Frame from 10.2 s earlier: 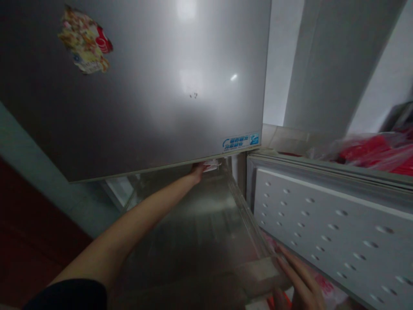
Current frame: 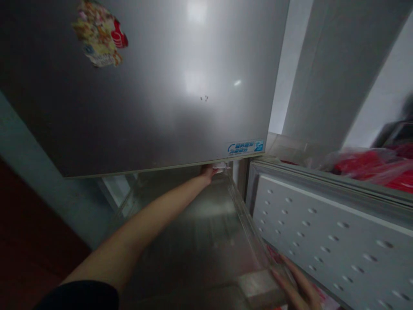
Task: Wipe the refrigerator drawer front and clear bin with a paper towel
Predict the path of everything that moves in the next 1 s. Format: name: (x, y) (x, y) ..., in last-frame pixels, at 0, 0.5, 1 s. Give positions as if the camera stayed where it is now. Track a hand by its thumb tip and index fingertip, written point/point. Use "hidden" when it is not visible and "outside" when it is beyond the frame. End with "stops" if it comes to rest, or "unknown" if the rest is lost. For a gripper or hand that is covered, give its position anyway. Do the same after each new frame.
white paper towel: (219, 167) (195, 170) (164, 174)
left hand: (214, 161)/(214, 158) (189, 164)/(190, 159) (156, 168)/(157, 164)

